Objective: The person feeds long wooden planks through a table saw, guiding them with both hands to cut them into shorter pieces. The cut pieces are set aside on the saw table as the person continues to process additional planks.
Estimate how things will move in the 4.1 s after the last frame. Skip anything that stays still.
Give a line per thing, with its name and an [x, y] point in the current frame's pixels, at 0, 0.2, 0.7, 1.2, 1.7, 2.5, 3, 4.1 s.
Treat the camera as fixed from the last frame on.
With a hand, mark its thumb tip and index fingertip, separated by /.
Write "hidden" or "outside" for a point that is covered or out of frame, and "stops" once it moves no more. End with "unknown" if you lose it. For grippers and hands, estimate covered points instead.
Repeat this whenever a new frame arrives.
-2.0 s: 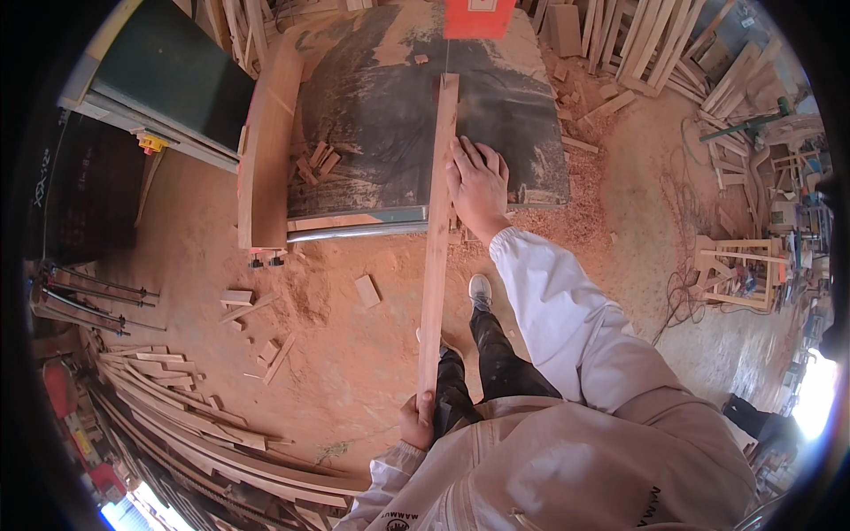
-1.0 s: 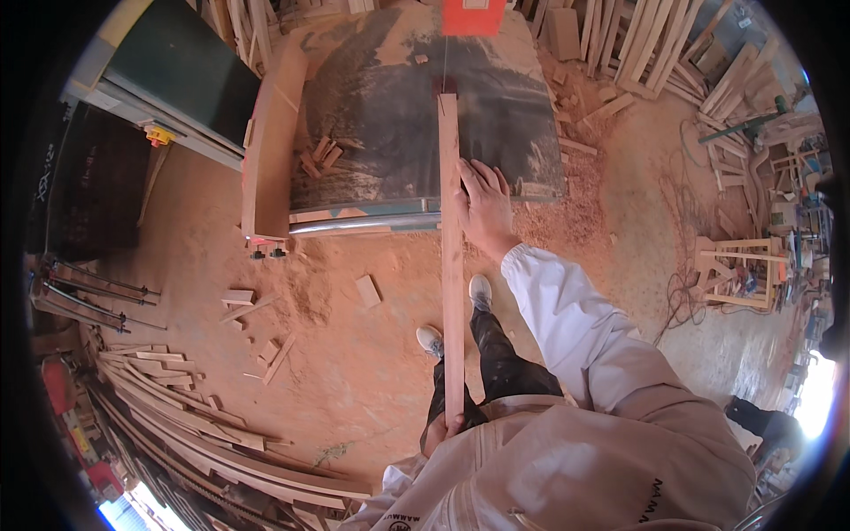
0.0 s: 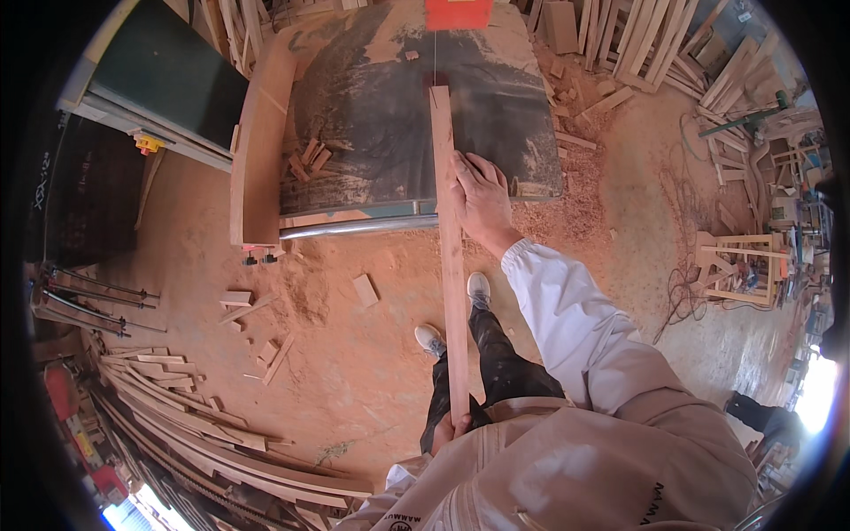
long wooden plank: [452, 255] [451, 255] [451, 254] [451, 253] [450, 251] [450, 243] [449, 239] [414, 250]
left hand: [464, 416]/[469, 421] [465, 414]/[469, 421] [465, 414]/[468, 421] [464, 413]/[467, 420] [463, 411]/[466, 419] [462, 403]/[466, 413] [462, 393]/[465, 408] [421, 400]/[426, 411]
right hand: [455, 184]/[454, 153] [455, 183]/[454, 153] [455, 182]/[454, 154] [456, 182]/[454, 153] [454, 179]/[452, 151] [453, 169]/[452, 142] [451, 160]/[450, 134] [406, 209]/[421, 169]

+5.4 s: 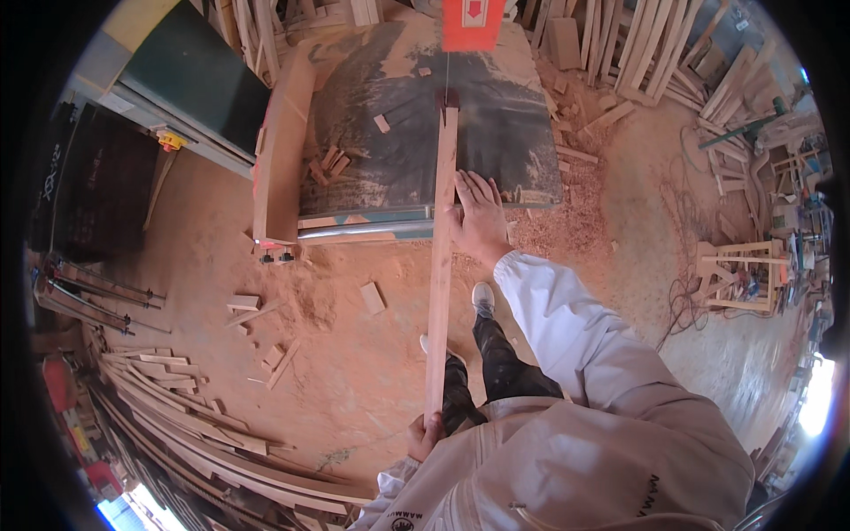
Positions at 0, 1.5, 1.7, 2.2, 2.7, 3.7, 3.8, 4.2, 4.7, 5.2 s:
long wooden plank: [440, 268] [440, 261] [439, 261] [439, 257] [439, 252] [436, 243] [439, 249] [447, 268] [456, 265] [457, 262]
left hand: [433, 415]/[440, 427] [433, 405]/[437, 422] [434, 406]/[438, 422] [433, 403]/[437, 419] [432, 396]/[436, 414] [430, 384]/[435, 404] [433, 393]/[438, 409] [447, 418]/[456, 425] [464, 416]/[469, 420] [469, 415]/[472, 419]

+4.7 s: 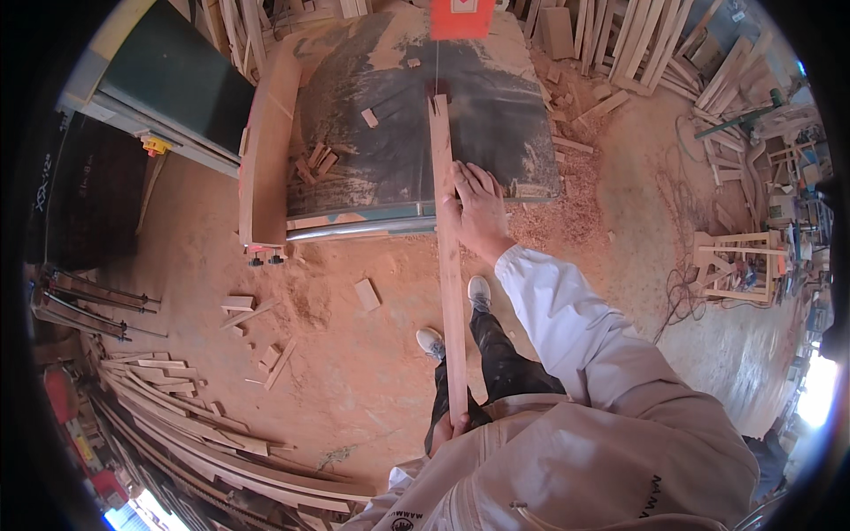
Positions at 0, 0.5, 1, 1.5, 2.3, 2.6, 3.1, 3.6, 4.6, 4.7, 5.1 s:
long wooden plank: [450, 263] [451, 259] [452, 259] [454, 257] [452, 255] [451, 252] [451, 245] [443, 257] [392, 305] [386, 311] [394, 314]
left hand: [462, 415]/[468, 419] [467, 415]/[471, 417] [470, 412]/[473, 417] [471, 411]/[474, 416] [469, 409]/[473, 414] [467, 407]/[471, 414] [466, 400]/[469, 411] [456, 412]/[459, 418] [402, 443]/[408, 448] [397, 446]/[402, 452] [392, 439]/[401, 444]
right hand: [449, 197]/[457, 164] [450, 195]/[457, 163] [451, 194]/[458, 161] [451, 193]/[459, 160] [450, 189]/[458, 157] [450, 187]/[458, 155] [448, 176]/[455, 147] [441, 196]/[448, 162] [388, 299]/[400, 305] [383, 304]/[394, 310] [391, 303]/[400, 308]

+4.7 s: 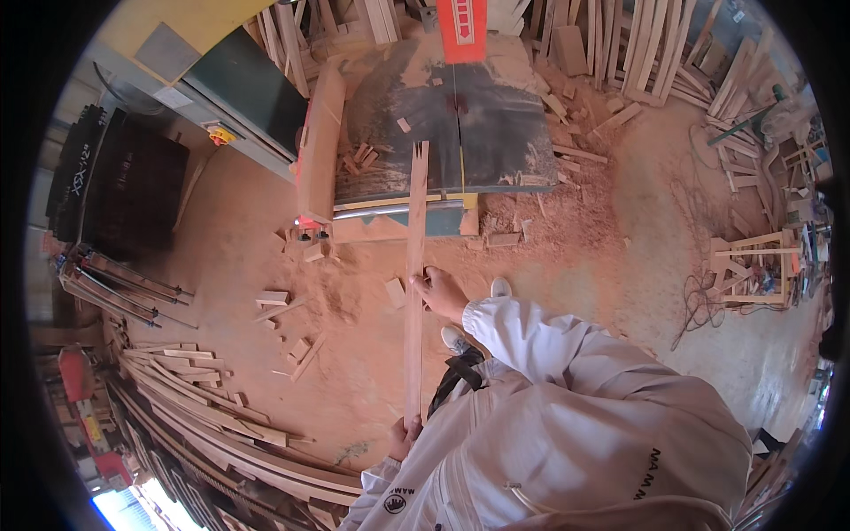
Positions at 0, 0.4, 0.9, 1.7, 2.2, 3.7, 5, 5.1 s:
long wooden plank: [414, 285] [421, 288] [410, 283] [419, 277] [437, 296] [569, 295] [556, 288] [556, 286]
left hand: [415, 416]/[420, 424] [411, 408]/[419, 417] [385, 414]/[389, 423] [388, 403]/[393, 409] [409, 425]/[413, 433] [560, 324]/[553, 341] [556, 309]/[560, 323] [556, 306]/[559, 320]
right hand: [412, 275]/[421, 283] [420, 274]/[426, 282] [414, 291]/[419, 300] [443, 257]/[456, 245] [454, 268]/[463, 254] [563, 307]/[553, 312] [571, 312]/[556, 317] [571, 312]/[556, 318]

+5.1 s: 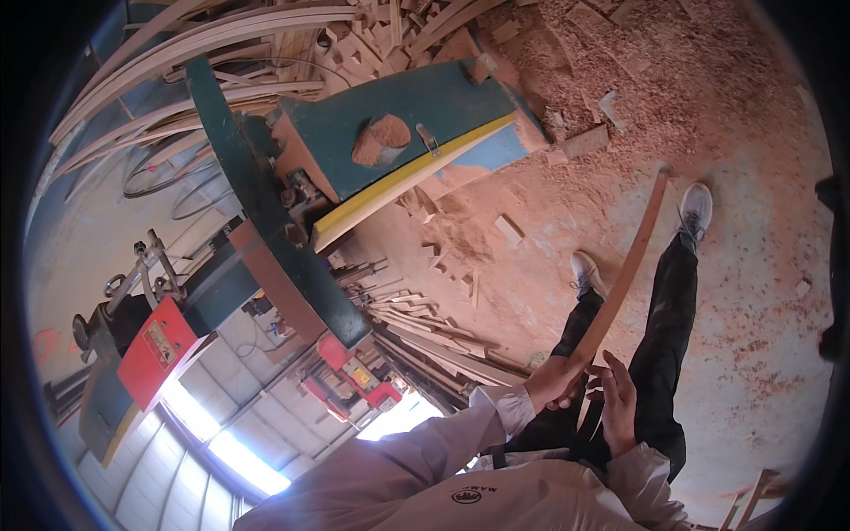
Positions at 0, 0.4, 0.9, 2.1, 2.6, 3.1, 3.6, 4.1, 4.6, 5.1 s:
long wooden plank: [619, 292] [606, 292] [555, 389] [411, 348] [390, 338] [387, 335] [385, 333] stops
left hand: [586, 353]/[578, 381] [586, 338]/[571, 361] [473, 422]/[477, 412] [465, 418]/[490, 418] [455, 414]/[476, 420] [453, 407]/[471, 416] [452, 408]/[470, 417] stops
right hand: [606, 370]/[604, 354] [601, 360]/[599, 344] [650, 370]/[629, 345] [368, 315]/[344, 297] [344, 293]/[320, 273] [343, 293]/[321, 275] [340, 291]/[323, 271] stops

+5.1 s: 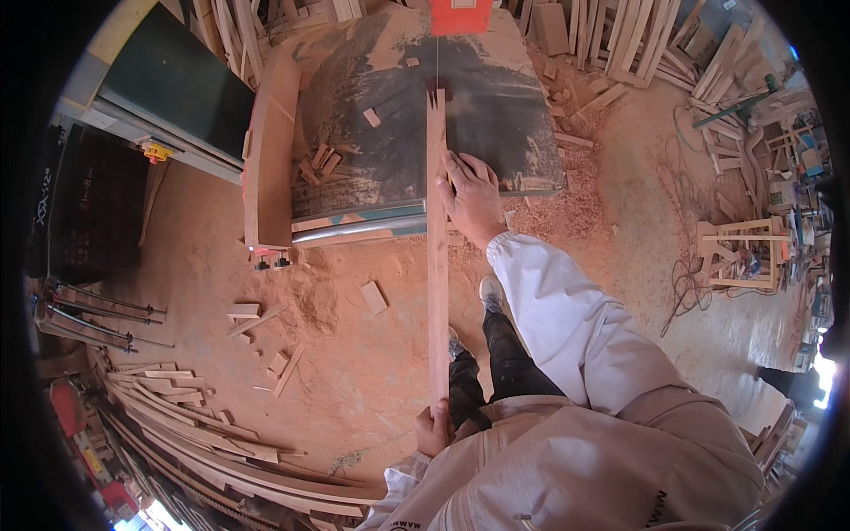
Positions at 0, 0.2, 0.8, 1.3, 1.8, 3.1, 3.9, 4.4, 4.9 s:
long wooden plank: [437, 254] [437, 252] [435, 250] [435, 243] [434, 238] [432, 236] [451, 270] [463, 264] [463, 258]
left hand: [441, 400]/[446, 420] [440, 399]/[447, 420] [438, 397]/[446, 418] [438, 390]/[444, 413] [437, 385]/[443, 408] [434, 375]/[441, 399] [466, 413]/[472, 429] [493, 407]/[497, 419] [493, 403]/[498, 419]
right hand: [441, 181]/[448, 155] [441, 181]/[448, 155] [440, 177]/[448, 150] [439, 171]/[445, 145] [438, 164]/[444, 139] [437, 155]/[443, 132] [450, 197]/[453, 167] [455, 186]/[454, 157] [454, 181]/[454, 153]

